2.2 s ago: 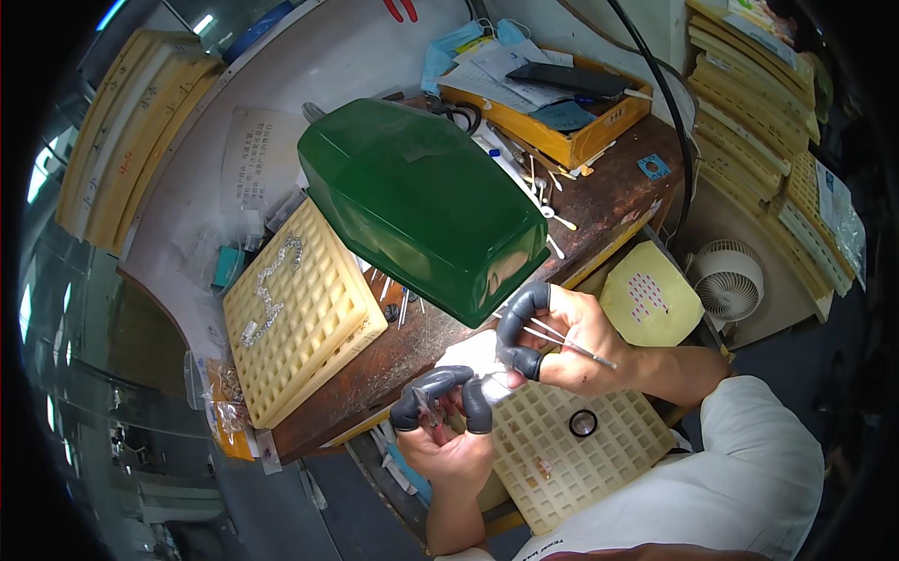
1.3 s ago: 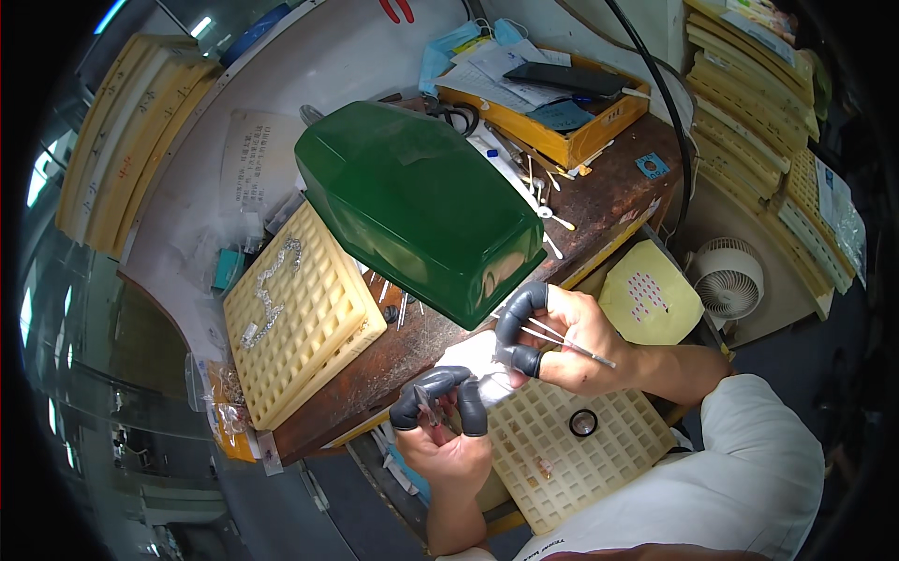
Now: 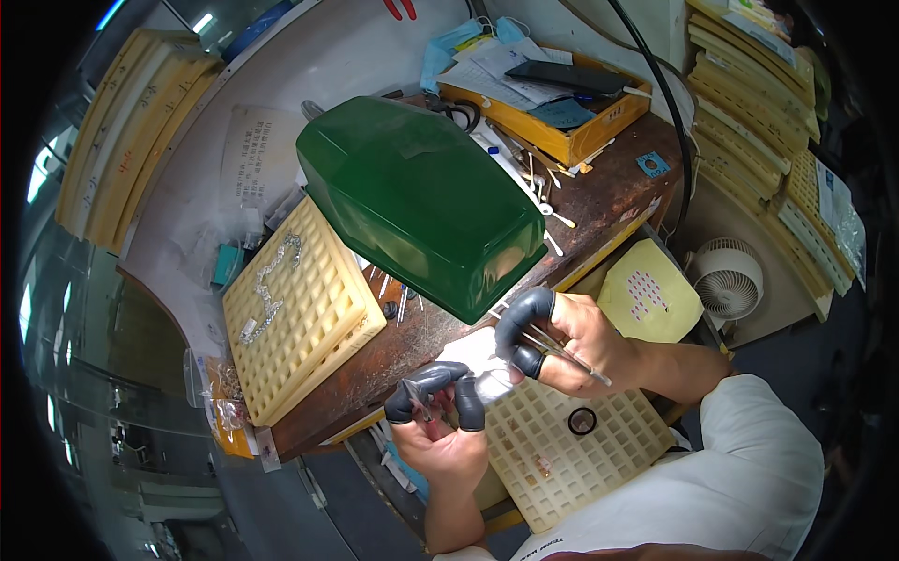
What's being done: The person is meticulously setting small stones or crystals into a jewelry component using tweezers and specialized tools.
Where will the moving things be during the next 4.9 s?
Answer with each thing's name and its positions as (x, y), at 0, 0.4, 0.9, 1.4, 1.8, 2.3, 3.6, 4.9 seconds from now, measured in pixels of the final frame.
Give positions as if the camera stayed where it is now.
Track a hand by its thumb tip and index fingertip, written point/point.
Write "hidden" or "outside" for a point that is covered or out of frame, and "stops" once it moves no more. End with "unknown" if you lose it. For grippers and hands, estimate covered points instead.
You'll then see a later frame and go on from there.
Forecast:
red-handled pliers: (424, 407) (421, 405) (413, 403) (395, 399) (391, 390) (389, 388) (415, 398) (419, 388)
metal tweezers: (556, 349) (558, 347) (557, 347) (552, 348) (548, 345) (548, 343) (562, 347) (553, 388)
left hand: (467, 384)/(438, 382) (469, 385)/(435, 380) (463, 387)/(425, 381) (457, 390)/(420, 379) (456, 388)/(425, 374) (454, 389)/(426, 375) (471, 390)/(436, 377) (485, 398)/(448, 388)
right hand: (517, 357)/(510, 342) (528, 363)/(507, 339) (519, 358)/(510, 343) (515, 364)/(503, 346) (512, 363)/(504, 345) (511, 363)/(503, 347) (530, 363)/(512, 335) (529, 379)/(499, 376)

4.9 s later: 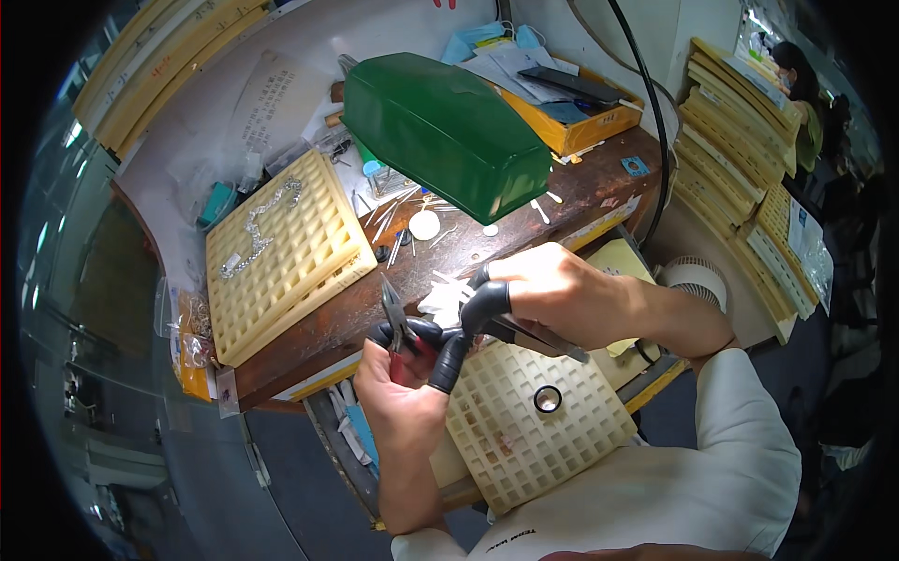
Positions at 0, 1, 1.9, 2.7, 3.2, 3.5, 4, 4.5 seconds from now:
red-handled pliers: (400, 330) (389, 298) stops
metal tweezers: (531, 337) (532, 295) (526, 285) (542, 357) (534, 287) (526, 284) (536, 289) (546, 293)
left hand: (463, 346)/(428, 332) (441, 316)/(419, 302) (443, 316)/(418, 297) (447, 314)/(419, 307) (449, 314)/(422, 298) (447, 312)/(420, 296) (447, 314)/(420, 298) (455, 315)/(422, 302)
right hand: (508, 329)/(483, 317) (508, 321)/(501, 304) (496, 316)/(489, 307) (495, 353)/(497, 331) (503, 316)/(499, 297) (500, 309)/(495, 298) unknown

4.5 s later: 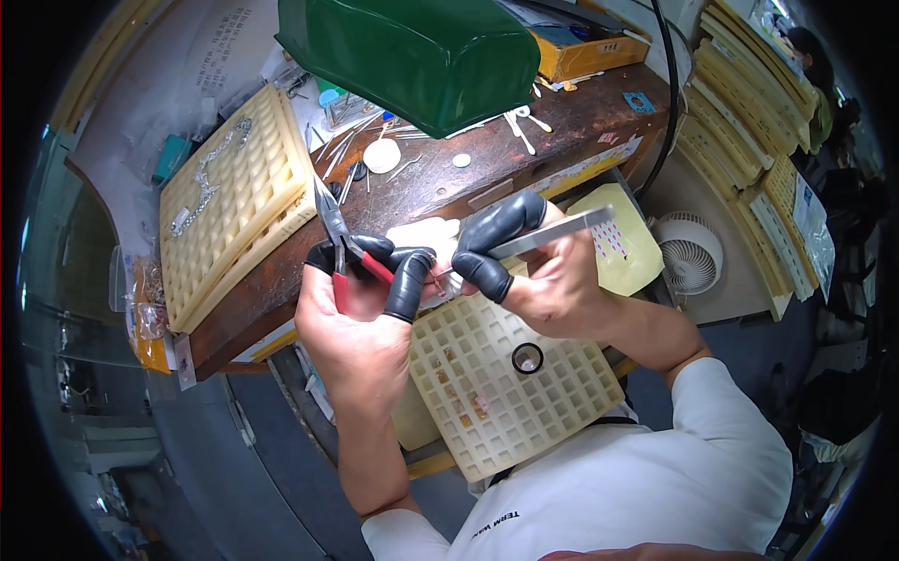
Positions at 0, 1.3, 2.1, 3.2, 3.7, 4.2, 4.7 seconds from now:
metal tweezers: (531, 240) (507, 217) (507, 222) (509, 224) (528, 264) (522, 260) (505, 215)
right hand: (472, 274)/(474, 244) (473, 245)/(462, 245) (473, 248)/(468, 247) (468, 253)/(464, 238) (474, 279)/(482, 252) (470, 277)/(476, 252) (472, 243)/(459, 240)

